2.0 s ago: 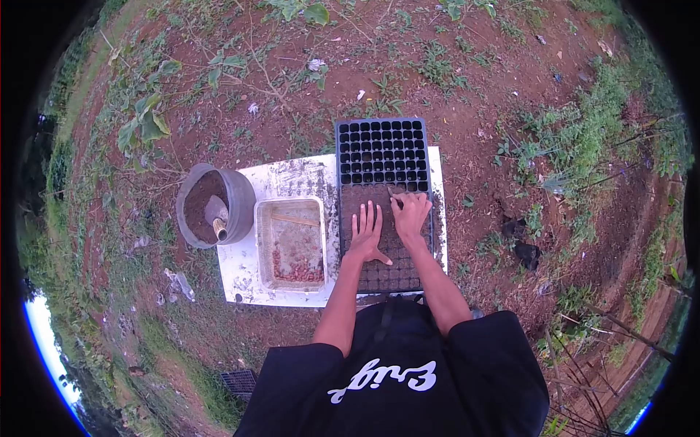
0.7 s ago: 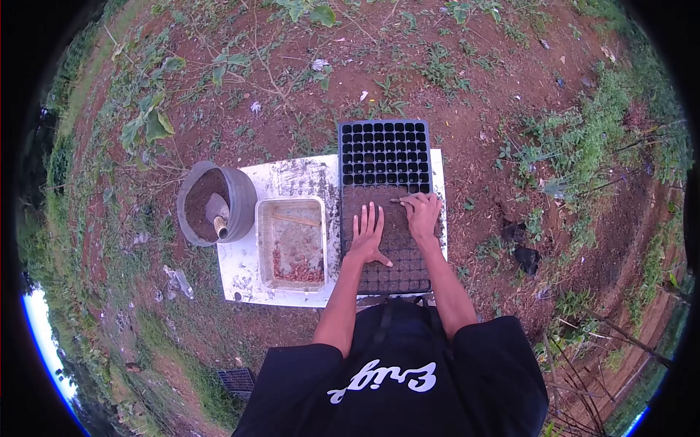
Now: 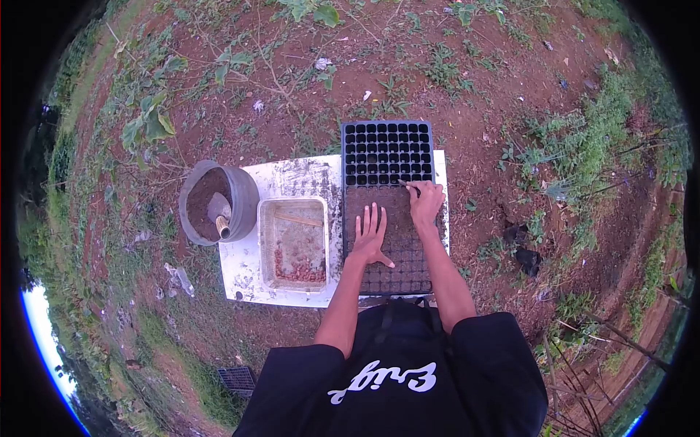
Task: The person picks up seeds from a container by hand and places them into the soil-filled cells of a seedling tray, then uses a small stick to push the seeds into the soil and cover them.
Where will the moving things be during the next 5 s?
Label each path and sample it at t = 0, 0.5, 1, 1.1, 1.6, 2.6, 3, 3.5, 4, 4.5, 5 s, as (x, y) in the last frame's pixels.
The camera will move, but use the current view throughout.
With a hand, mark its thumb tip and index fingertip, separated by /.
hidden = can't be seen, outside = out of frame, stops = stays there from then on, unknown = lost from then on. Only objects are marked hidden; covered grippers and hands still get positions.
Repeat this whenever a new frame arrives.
small dark stick: (408, 185) (422, 216) (415, 209) (414, 206) (416, 194) (405, 196) (405, 185) (401, 199) (400, 231) (399, 240) (403, 226)
right hand: (412, 188)/(411, 185) (426, 218)/(425, 214) (420, 209)/(417, 207) (418, 207)/(416, 205) (422, 195)/(419, 193) (410, 197)/(409, 194) (408, 186)/(408, 183) (405, 197)/(404, 195) (401, 235)/(402, 232) (402, 240)/(402, 237) (407, 230)/(407, 227)

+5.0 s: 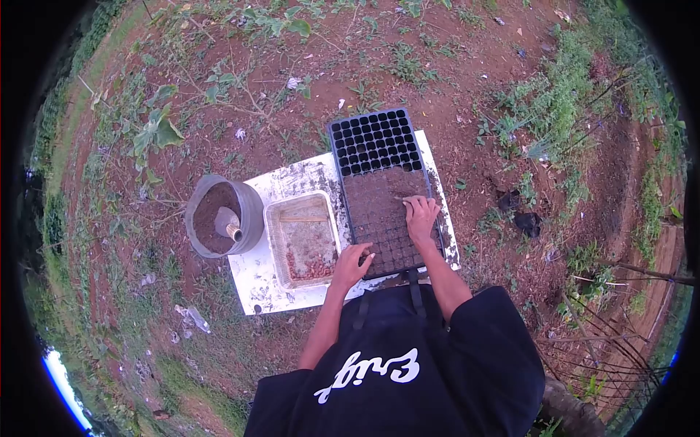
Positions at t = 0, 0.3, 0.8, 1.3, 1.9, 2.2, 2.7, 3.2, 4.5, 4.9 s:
small dark stick: (402, 200) (394, 194) (406, 200) (408, 199) (398, 222) (383, 235) (396, 235) stops
left hand: (372, 256)/(370, 245) (369, 262)/(366, 246) (371, 262)/(368, 246) (371, 261)/(368, 246) (363, 244)/(358, 249) (337, 252)/(330, 244) (306, 275)/(300, 262) (309, 272)/(305, 266) (297, 271)/(298, 262) (299, 269)/(300, 261)
right hand: (406, 203)/(406, 200) (395, 198)/(396, 195) (409, 200)/(409, 196) (413, 199)/(412, 196) (399, 225)/(400, 220) (376, 238)/(373, 233) (320, 258)/(313, 252) (320, 260)/(314, 255) (325, 266)/(321, 260) (325, 265)/(322, 261)

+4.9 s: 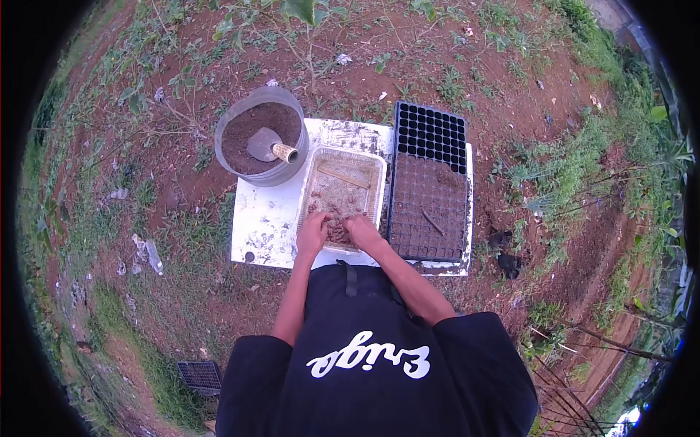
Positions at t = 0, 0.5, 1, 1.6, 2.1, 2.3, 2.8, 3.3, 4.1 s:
small reddish seed: hidden hidden (344, 222) (350, 218) (351, 217) (350, 217) (358, 220) (377, 227) (402, 232)
left hand: (324, 225)/(329, 217) (325, 226)/(329, 218) (343, 223)/(344, 216) (348, 220)/(349, 217) (348, 217)/(349, 219) (348, 217)/(349, 218) (353, 221)/(352, 216) (374, 229)/(374, 224) (399, 232)/(398, 226)
right hand: (349, 230)/(346, 226) (348, 234)/(345, 228) (348, 224)/(348, 221) (355, 222)/(353, 221) (355, 223)/(355, 217) (358, 222)/(357, 217) (361, 225)/(362, 221) (377, 234)/(380, 229) (405, 236)/(404, 233)

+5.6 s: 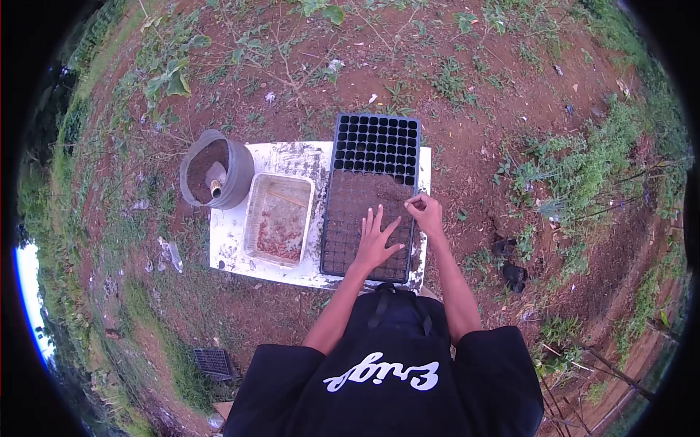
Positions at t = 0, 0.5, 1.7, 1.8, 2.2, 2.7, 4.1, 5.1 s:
small dark stick: hidden hidden (376, 237) (383, 223) (375, 196) (381, 189) (399, 183) (398, 183)
left hand: (402, 247)/(398, 218) (400, 257)/(398, 214) (363, 231)/(354, 212) (370, 234)/(360, 213) (388, 248)/(362, 214) unknown
right hand: (407, 204)/(409, 203) (401, 180)/(402, 179) (375, 240)/(377, 233) (385, 228)/(388, 223) (377, 202)/(380, 199) (380, 195)/(384, 196) (405, 185)/(406, 183) (402, 187)/(403, 184)

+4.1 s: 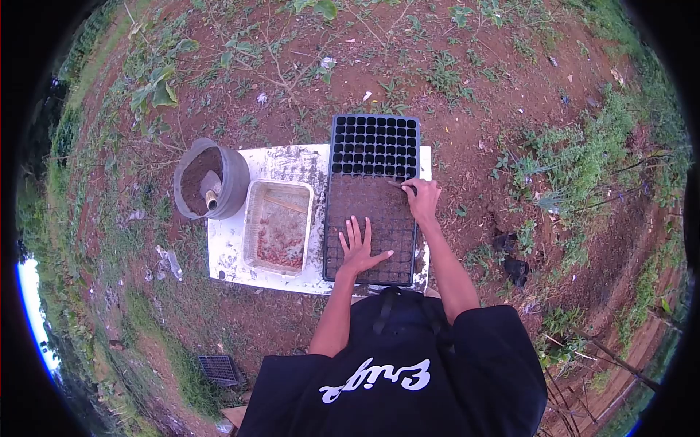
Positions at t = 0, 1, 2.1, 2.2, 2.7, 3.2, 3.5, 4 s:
small dark stick: (400, 186) (400, 186) (410, 206) (407, 215) (399, 200) (408, 178) (399, 177) (398, 177)
right hand: (406, 188)/(407, 185) (404, 190)/(405, 186) (416, 209)/(416, 205) (414, 215)/(413, 211) (405, 201)/(405, 198) (409, 182)/(409, 180) (405, 179)/(404, 177) (402, 180)/(401, 177)

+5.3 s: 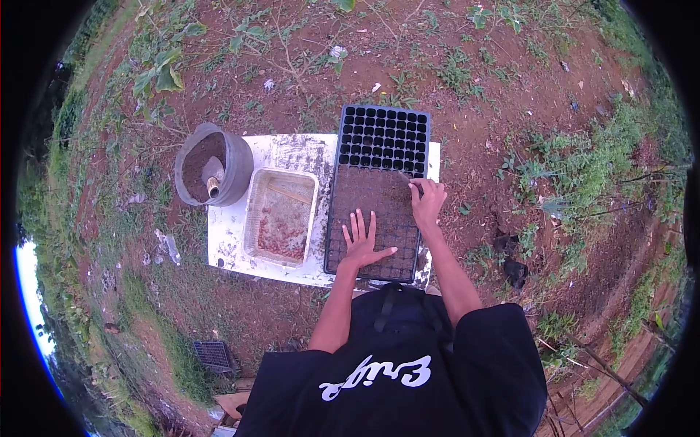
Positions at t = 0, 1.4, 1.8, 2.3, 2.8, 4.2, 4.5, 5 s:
small dark stick: (413, 184) (413, 192) (381, 199) (387, 193) (420, 178) stops
right hand: (412, 187)/(412, 183) (415, 197)/(419, 194) (383, 205)/(386, 203) (389, 199)/(392, 198) (424, 182)/(427, 176) (421, 182)/(419, 179) stops

